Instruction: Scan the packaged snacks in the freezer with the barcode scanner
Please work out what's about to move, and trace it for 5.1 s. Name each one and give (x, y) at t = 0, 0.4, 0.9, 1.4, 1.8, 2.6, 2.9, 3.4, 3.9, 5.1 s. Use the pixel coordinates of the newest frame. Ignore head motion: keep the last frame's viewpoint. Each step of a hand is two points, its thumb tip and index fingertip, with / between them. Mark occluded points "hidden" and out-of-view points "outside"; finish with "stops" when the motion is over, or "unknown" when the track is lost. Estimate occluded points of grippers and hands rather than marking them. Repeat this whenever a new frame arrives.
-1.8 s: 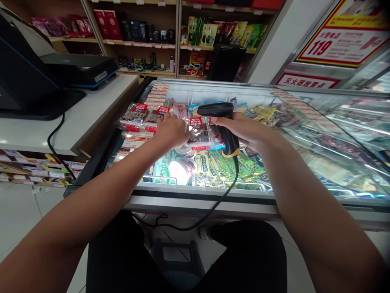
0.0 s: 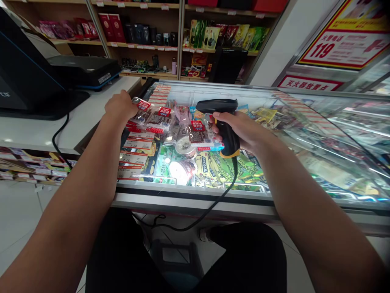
black and yellow barcode scanner: (225, 125) (231, 123) (228, 126) (227, 126) (227, 127) (239, 119) (241, 121) (235, 117) (230, 129) (233, 122)
clear jerky packet with red label: (199, 134) (199, 134) (201, 132) (180, 100) (178, 99) (165, 118) (159, 118) stops
clear jerky packet with red label: hidden (218, 128) (218, 128) (218, 128) (218, 128) (218, 128) (221, 128) (201, 128) (180, 106) (140, 103)
left hand: (144, 106)/(127, 99) (173, 116)/(169, 112) (199, 133)/(201, 127) (170, 106)/(174, 102) (171, 107)/(172, 102) (175, 118)/(173, 117) (214, 143)/(219, 138) (201, 130)/(207, 120) (177, 109)/(181, 95) (139, 87)/(139, 92)
right hand: (210, 116)/(215, 122) (215, 115)/(217, 117) (214, 120)/(218, 124) (212, 116)/(215, 125) (212, 118)/(216, 126) (227, 108)/(230, 114) (229, 112)/(237, 118) (226, 104)/(221, 113) (215, 118)/(220, 127) (220, 113)/(222, 118)

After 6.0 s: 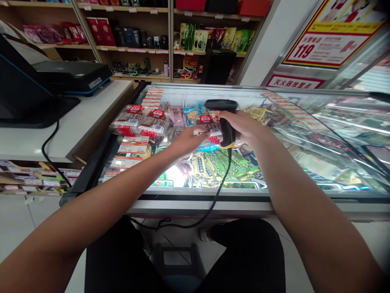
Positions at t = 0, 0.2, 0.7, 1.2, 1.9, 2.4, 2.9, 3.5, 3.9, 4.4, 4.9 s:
black and yellow barcode scanner: (225, 121) (220, 121) (220, 127) (221, 123) (225, 124) (225, 117) (220, 127) (221, 123) (226, 128) (225, 120) (222, 115)
clear jerky packet with red label: (209, 128) (202, 129) (176, 101) (175, 102) (152, 120) (152, 120) hidden hidden hidden hidden hidden
clear jerky packet with red label: hidden hidden hidden (211, 129) (211, 129) (203, 128) (176, 99) (166, 101) (155, 119) (149, 121) (149, 121)
clear jerky packet with red label: hidden hidden hidden hidden hidden hidden hidden hidden (213, 132) (205, 130) (202, 118)
left hand: (211, 134)/(210, 134) (198, 126)/(202, 126) (177, 117)/(182, 110) (169, 111)/(174, 107) (197, 142)/(199, 133) (194, 133)/(197, 125) (165, 111)/(169, 97) (157, 103)/(160, 96) (167, 111)/(152, 105) (203, 146)/(201, 140) (194, 123)/(197, 121)
right hand: (212, 114)/(216, 117) (209, 112)/(210, 116) (208, 121)/(212, 127) (209, 119)/(213, 122) (212, 117)/(216, 119) (217, 107)/(216, 111) (208, 122)/(213, 125) (210, 119)/(213, 122) (216, 121)/(222, 125) (220, 110)/(215, 115) (218, 106)/(211, 108)

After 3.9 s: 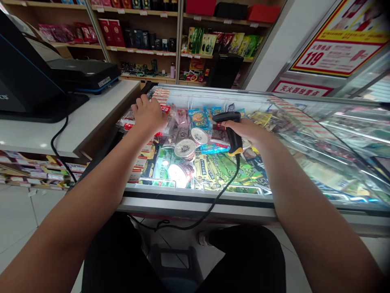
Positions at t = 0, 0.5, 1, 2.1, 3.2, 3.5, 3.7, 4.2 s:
black and yellow barcode scanner: (232, 131) (232, 123) (230, 118) (228, 129) (210, 133) (205, 136) stops
clear jerky packet with red label: (218, 135) (210, 132) (208, 121) (183, 98) (136, 117) (133, 116) stops
left hand: (174, 111)/(159, 105) (207, 148)/(205, 142) (200, 125)/(203, 123) (175, 106)/(179, 103) (137, 114)/(131, 108) (151, 100)/(150, 88) (178, 99)/(173, 57) (202, 120)/(202, 93)
right hand: (221, 124)/(228, 128) (226, 114)/(221, 118) (225, 109)/(218, 111) (216, 124)/(222, 126) (201, 138)/(206, 136) (202, 133)/(210, 119) (218, 115)/(245, 73) (205, 124)/(210, 97)

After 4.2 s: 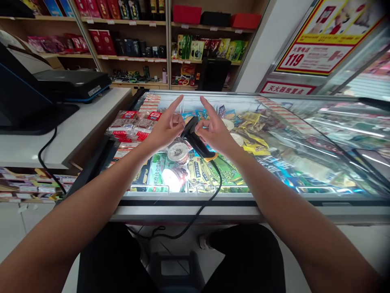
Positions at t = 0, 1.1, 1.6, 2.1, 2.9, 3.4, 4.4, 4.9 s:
black and yellow barcode scanner: (196, 138) (196, 138) (195, 138) (195, 138) (195, 137) (195, 137) (211, 127) (211, 125)
clear jerky packet with red label: (148, 124) (148, 124) (148, 124) (148, 124) (148, 124) (163, 130) (190, 126) (193, 129)
clear jerky packet with red label: (124, 123) (124, 123) (124, 123) (127, 123) (132, 123) (139, 127) (166, 128) (168, 128)
left hand: (189, 125)/(188, 99) (153, 98)/(166, 131) (163, 98)/(159, 118) unknown
right hand: (193, 129)/(196, 102) (235, 92)/(220, 126) (190, 132)/(198, 135) (190, 134)/(197, 130) (189, 144)/(193, 136) (188, 144)/(195, 143) (209, 117)/(208, 123) (210, 114)/(206, 121)

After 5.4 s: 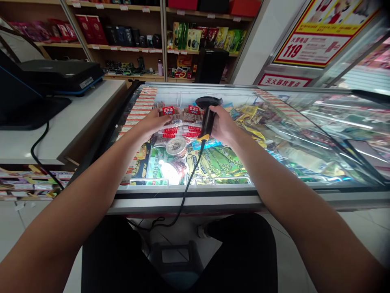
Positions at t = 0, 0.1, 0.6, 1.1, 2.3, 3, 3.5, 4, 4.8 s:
black and yellow barcode scanner: (208, 116) (208, 116) (216, 101) (179, 114) (173, 127) (176, 133) (170, 125) (172, 127) (176, 134)
clear jerky packet with red label: (193, 120) (193, 119) (194, 120) (194, 120) (206, 107) (203, 106) (227, 116) stops
clear jerky packet with red label: (169, 120) (169, 119) (164, 113) stops
left hand: (173, 117)/(170, 114) (173, 120)/(171, 114) (175, 110)/(174, 99) (181, 99)/(189, 106) (177, 113)/(183, 126) (181, 115)/(187, 134) (175, 109)/(180, 123) (177, 110)/(182, 125) (181, 121)/(184, 132)
right hand: (208, 105)/(203, 112) (208, 104)/(202, 112) (212, 87)/(209, 96) (198, 102)/(187, 104) (215, 103)/(220, 113) (213, 100)/(220, 112) (235, 115)/(237, 114) (195, 122)/(206, 128) (200, 117)/(202, 121)

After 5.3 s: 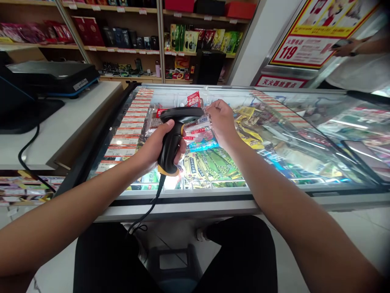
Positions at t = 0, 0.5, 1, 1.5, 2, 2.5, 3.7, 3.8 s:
black and yellow barcode scanner: (174, 137) (173, 136) (171, 135) (168, 133) (170, 136) (173, 138) (166, 130) (164, 129)
clear jerky packet with red label: (196, 112) (196, 113) (205, 109) (221, 124) (226, 122) hidden hidden hidden
clear jerky packet with red label: hidden hidden (187, 129) (187, 129) (195, 127) (213, 107) (222, 115) (221, 120)
left hand: (176, 119)/(185, 136) (176, 118)/(184, 135) (173, 117)/(182, 132) (172, 117)/(179, 131) (172, 124)/(180, 135) (174, 121)/(188, 137) (166, 112)/(177, 129) (164, 112)/(174, 127)
right hand: (207, 108)/(210, 111) (207, 108)/(211, 111) (216, 104)/(219, 107) (213, 110)/(217, 119) (190, 125)/(206, 131) (211, 101)/(217, 113) (226, 109)/(229, 115) (230, 116)/(237, 118)

